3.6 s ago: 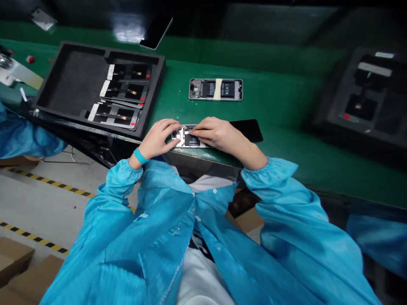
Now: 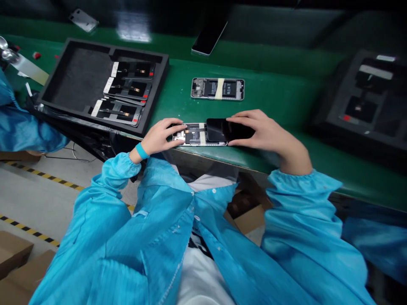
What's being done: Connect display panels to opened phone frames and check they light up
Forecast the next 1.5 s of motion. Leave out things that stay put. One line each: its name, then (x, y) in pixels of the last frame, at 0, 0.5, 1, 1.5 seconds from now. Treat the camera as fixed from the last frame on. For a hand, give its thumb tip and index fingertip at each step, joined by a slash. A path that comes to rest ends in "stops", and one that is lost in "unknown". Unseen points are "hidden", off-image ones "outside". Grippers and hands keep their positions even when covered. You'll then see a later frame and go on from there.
left hand: (183, 142)/(186, 129) (188, 128)/(189, 127) (188, 127)/(188, 128) (191, 125)/(191, 125)
right hand: (229, 144)/(223, 121) (230, 144)/(225, 118) (229, 144)/(226, 114) (198, 134)/(195, 123)

